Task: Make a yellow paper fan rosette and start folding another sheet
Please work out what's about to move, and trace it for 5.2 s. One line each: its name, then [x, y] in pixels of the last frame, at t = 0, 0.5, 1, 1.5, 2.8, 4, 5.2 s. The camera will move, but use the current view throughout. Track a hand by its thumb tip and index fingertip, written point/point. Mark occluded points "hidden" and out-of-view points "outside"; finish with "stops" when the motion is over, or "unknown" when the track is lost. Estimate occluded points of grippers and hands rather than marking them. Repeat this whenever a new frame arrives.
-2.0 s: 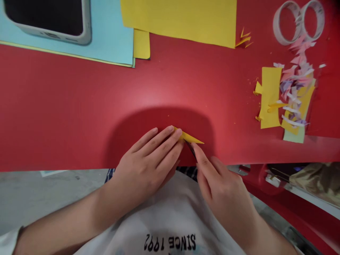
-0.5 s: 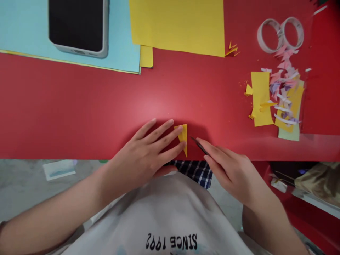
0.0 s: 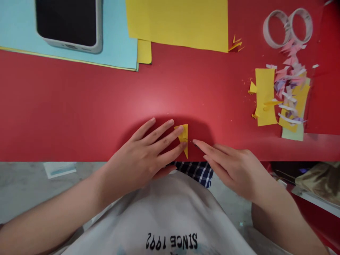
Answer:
yellow pleated paper rosette: [184, 137] [184, 136] [183, 136] [183, 136] [207, 54] [225, 44] [211, 47]
orange utility knife: [202, 151] [202, 150] [202, 150] hidden [249, 82] [332, 137] [332, 137]
left hand: [175, 165]/[186, 147] [174, 166]/[187, 146] [175, 165]/[187, 147] [174, 164]/[186, 147] [220, 7]/[194, 27] [225, 61]/[217, 60] [211, 60]/[197, 69]

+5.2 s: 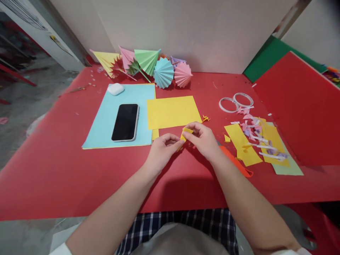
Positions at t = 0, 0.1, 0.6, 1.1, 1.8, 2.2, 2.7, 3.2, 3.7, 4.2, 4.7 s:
yellow pleated paper rosette: [185, 134] [185, 134] [184, 131] [186, 130] [185, 134] [182, 132] [179, 132] [180, 133] [182, 135] [186, 135] [188, 141]
left hand: [186, 141]/[182, 143] [186, 141]/[182, 143] [180, 136]/[179, 133] [180, 138]/[179, 133] [180, 138]/[179, 131] [175, 134]/[173, 125] [170, 131]/[170, 122] [168, 128]/[170, 123] [171, 128]/[174, 123] [189, 146]/[176, 118] [196, 154]/[177, 118]
right hand: [184, 133]/[184, 131] [185, 132]/[185, 130] [191, 124]/[186, 125] [194, 123]/[188, 124] [193, 131]/[187, 125] [192, 132]/[187, 125] [190, 134]/[185, 127] [187, 135]/[183, 127] [189, 135]/[179, 129] [194, 132]/[183, 127] [192, 136]/[188, 134]

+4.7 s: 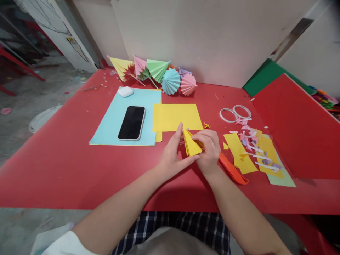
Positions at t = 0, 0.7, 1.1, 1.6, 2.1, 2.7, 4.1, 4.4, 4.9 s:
yellow pleated paper rosette: [191, 144] [189, 140] [188, 141] [185, 143] [186, 141] [185, 143] [179, 141] stops
left hand: [197, 157]/[182, 123] [180, 144]/[184, 127] [176, 144]/[186, 136] [180, 137]/[181, 137] [179, 138]/[181, 132] [177, 138]/[181, 134] [173, 132]/[175, 129] stops
right hand: [195, 140]/[192, 138] [196, 137]/[197, 135] [193, 139]/[189, 133] [189, 134]/[187, 133] [192, 132]/[191, 126] [191, 133]/[188, 129] [185, 139]/[183, 133] [187, 136]/[184, 138] [189, 136]/[189, 135]

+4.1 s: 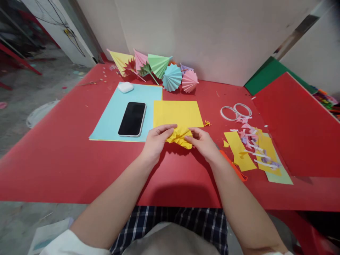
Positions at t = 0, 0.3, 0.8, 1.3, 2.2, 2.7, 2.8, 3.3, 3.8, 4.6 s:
yellow pleated paper rosette: [180, 137] [181, 138] [181, 138] [185, 138] [188, 132] [185, 130] [184, 129] [184, 128] [186, 129] [188, 128]
left hand: [174, 128]/[176, 126] [175, 129]/[177, 126] [174, 128]/[176, 124] [178, 131]/[180, 126] [181, 135]/[183, 126] [174, 128]/[173, 120] [172, 128]/[172, 120] [173, 128]/[169, 117] [175, 129]/[170, 119] [180, 131]/[174, 119]
right hand: [186, 136]/[184, 130] [188, 132]/[185, 135] [190, 133]/[190, 132] [192, 131]/[193, 127] [186, 136]/[185, 126] [186, 138]/[185, 126] stops

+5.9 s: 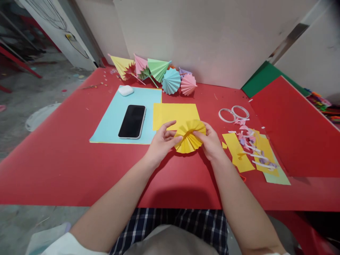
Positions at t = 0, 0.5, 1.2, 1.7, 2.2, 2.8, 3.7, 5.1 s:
yellow pleated paper rosette: [190, 136] [185, 138] [188, 139] [191, 137] [191, 136] [187, 134] [183, 131] [181, 131]
left hand: [183, 137]/[176, 122] [175, 131]/[173, 122] [180, 134]/[177, 125] [184, 140]/[179, 124] [185, 139]/[179, 123] [176, 132]/[171, 119] [169, 128]/[165, 118] [169, 126]/[167, 119]
right hand: [194, 131]/[197, 121] [198, 128]/[192, 129] [199, 126]/[192, 127] [201, 125]/[196, 126] [202, 125]/[196, 125] [189, 140]/[186, 130] [192, 136]/[189, 127] [185, 139]/[182, 130]

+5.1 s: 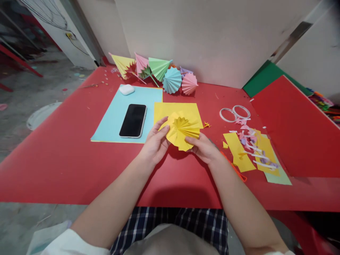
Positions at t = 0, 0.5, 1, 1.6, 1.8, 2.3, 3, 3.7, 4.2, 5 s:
yellow pleated paper rosette: [182, 130] [186, 126] [186, 127] [184, 131] [183, 135] [183, 140] [189, 136] [190, 133] [188, 130] [185, 127]
left hand: [170, 125]/[168, 118] [178, 131]/[170, 117] [173, 129]/[169, 118] [170, 125]/[169, 122] [172, 126]/[170, 123] [176, 130]/[173, 128] [184, 139]/[183, 128] [183, 138]/[182, 125] [176, 130]/[175, 120] [172, 130]/[173, 120]
right hand: [186, 138]/[183, 129] [187, 135]/[187, 128] [187, 137]/[186, 127] [194, 131]/[192, 124] [198, 127]/[197, 126] [195, 127]/[188, 128] [202, 124]/[195, 125] [203, 123]/[197, 124] [203, 123]/[197, 127] [186, 136]/[184, 129]

